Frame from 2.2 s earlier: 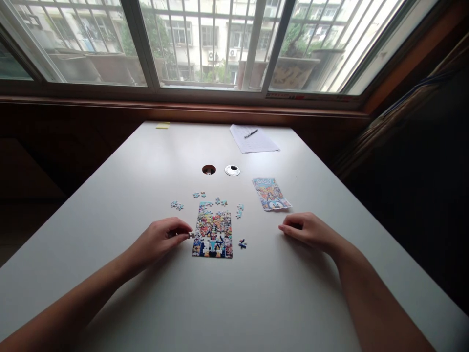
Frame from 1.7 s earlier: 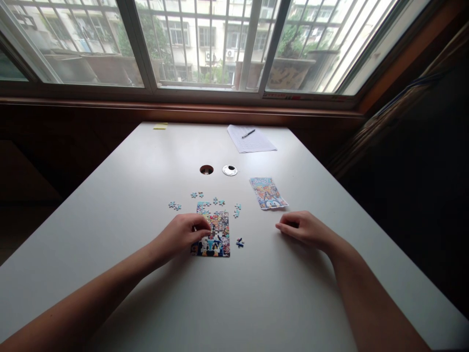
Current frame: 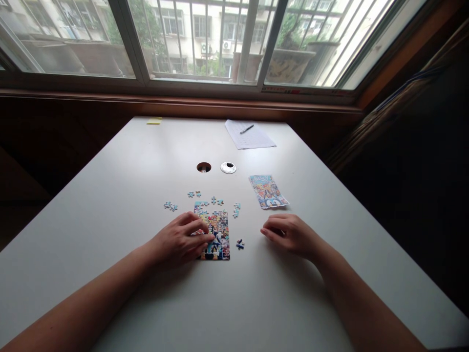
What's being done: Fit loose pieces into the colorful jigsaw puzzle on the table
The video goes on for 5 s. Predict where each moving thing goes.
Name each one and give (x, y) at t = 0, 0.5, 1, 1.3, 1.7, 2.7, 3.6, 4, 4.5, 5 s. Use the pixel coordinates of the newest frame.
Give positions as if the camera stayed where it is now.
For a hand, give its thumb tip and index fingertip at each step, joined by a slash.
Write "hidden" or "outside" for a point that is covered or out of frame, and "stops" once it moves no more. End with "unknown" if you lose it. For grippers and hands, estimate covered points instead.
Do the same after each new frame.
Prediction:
left hand: (204, 244)/(217, 240) (191, 223)/(200, 223) (185, 212)/(191, 217) (184, 212)/(190, 218) (184, 213)/(190, 218) (184, 213)/(191, 218) (195, 246)/(211, 243) stops
right hand: (264, 232)/(267, 238) (269, 229)/(272, 235) (274, 225)/(276, 232) (273, 225)/(275, 232) (273, 225)/(274, 231) (271, 228)/(271, 232) (226, 244)/(222, 235) (224, 241)/(219, 235) stops

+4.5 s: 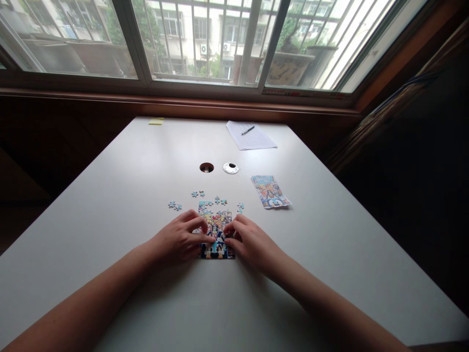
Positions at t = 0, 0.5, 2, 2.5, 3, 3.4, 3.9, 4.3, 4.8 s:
right hand: (229, 240)/(225, 236) (228, 242)/(223, 234) (223, 244)/(219, 234) (223, 242)/(217, 237) (229, 239)/(215, 241) (228, 238)/(217, 241) (227, 237)/(218, 237) (225, 238)/(221, 239) (229, 228)/(220, 227)

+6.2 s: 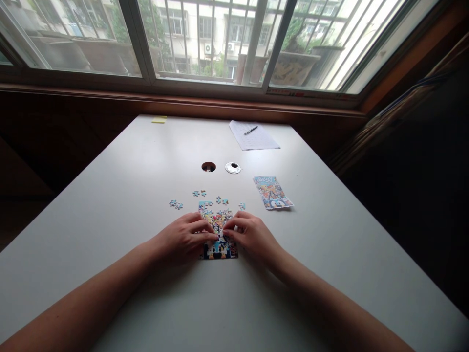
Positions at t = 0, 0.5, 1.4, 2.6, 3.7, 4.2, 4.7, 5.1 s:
small dark patterned puzzle piece: (223, 233) (228, 231) (225, 235) (222, 239) (205, 245) stops
left hand: (203, 242)/(220, 240) (202, 241)/(220, 238) (204, 241)/(219, 241) (203, 242)/(219, 240) (184, 247)/(203, 255) (185, 249)/(203, 257) stops
right hand: (226, 231)/(223, 232) (232, 231)/(229, 231) (230, 237)/(227, 235) (226, 239)/(225, 236) (211, 252)/(205, 248) stops

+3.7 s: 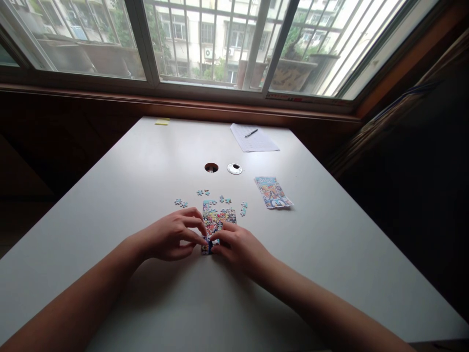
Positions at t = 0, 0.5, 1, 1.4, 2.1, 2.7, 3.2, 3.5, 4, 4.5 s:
small dark patterned puzzle piece: (210, 242) (209, 244) (208, 243) (208, 243) (228, 224) (225, 228) (228, 231) stops
left hand: (190, 243)/(209, 250) (190, 245)/(208, 252) (194, 246)/(208, 252) (193, 246)/(209, 252) (193, 247)/(208, 252) (208, 238)/(223, 234) (211, 240)/(223, 235) (211, 240)/(225, 234) stops
right hand: (215, 247)/(210, 244) (215, 248)/(211, 245) (214, 249)/(212, 244) (214, 249)/(212, 244) (229, 223)/(230, 225) (228, 228)/(225, 229) (235, 230)/(230, 230) stops

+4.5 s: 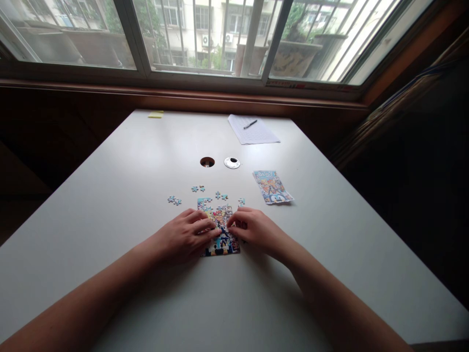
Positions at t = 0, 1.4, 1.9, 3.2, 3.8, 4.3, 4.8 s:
left hand: (210, 240)/(223, 232) (210, 240)/(223, 232) (201, 229)/(212, 224) (197, 225)/(204, 225) stops
right hand: (233, 228)/(229, 230) (232, 221)/(231, 221) (236, 210)/(235, 210) (241, 211)/(239, 212) (241, 208)/(237, 205) (241, 209)/(237, 209) (242, 210)/(238, 210)

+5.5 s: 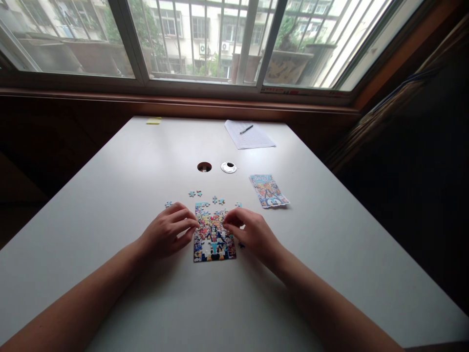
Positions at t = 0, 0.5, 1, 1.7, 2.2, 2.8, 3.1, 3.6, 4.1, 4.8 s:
left hand: (192, 229)/(199, 229) (192, 229)/(199, 230) (194, 232)/(200, 233) (194, 242)/(209, 236) (196, 240)/(209, 235) stops
right hand: (226, 225)/(225, 225) (215, 244)/(211, 249) (206, 254)/(208, 252) (210, 262)/(206, 257) (211, 261)/(207, 255) (208, 271)/(212, 257) (215, 261)/(204, 256) (210, 265)/(212, 257) (209, 254)/(213, 251) (214, 237)/(214, 237)

